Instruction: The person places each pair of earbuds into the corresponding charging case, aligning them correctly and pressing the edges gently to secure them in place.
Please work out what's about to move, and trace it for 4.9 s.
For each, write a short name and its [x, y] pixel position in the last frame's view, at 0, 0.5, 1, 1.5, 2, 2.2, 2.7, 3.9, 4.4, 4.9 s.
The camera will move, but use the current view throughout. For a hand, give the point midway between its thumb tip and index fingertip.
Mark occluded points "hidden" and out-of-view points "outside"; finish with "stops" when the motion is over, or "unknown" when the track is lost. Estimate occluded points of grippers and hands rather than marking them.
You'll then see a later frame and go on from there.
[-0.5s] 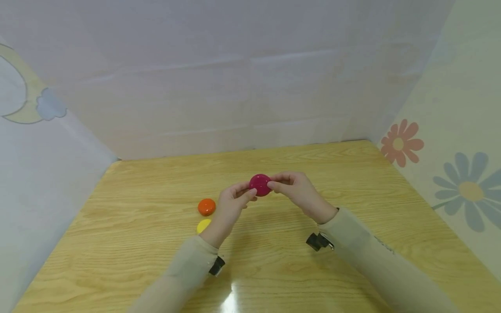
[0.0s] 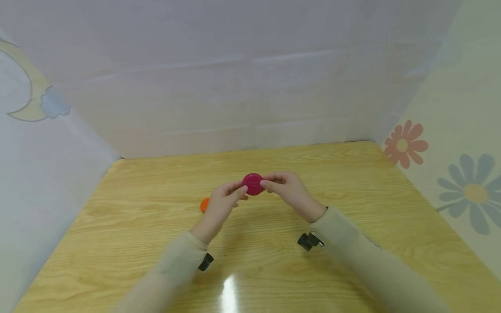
magenta round earbud case: [253, 183] [242, 184] [232, 183] [224, 182] [220, 182] [217, 182] [213, 181] [208, 183] [209, 185] [209, 188]
left hand: [252, 186] [241, 186] [230, 184] [222, 184] [218, 182] [215, 182] [211, 182] [207, 185] [208, 188] [209, 190]
right hand: [265, 182] [254, 183] [244, 181] [237, 181] [231, 180] [228, 180] [224, 180] [219, 182] [220, 186] [220, 188]

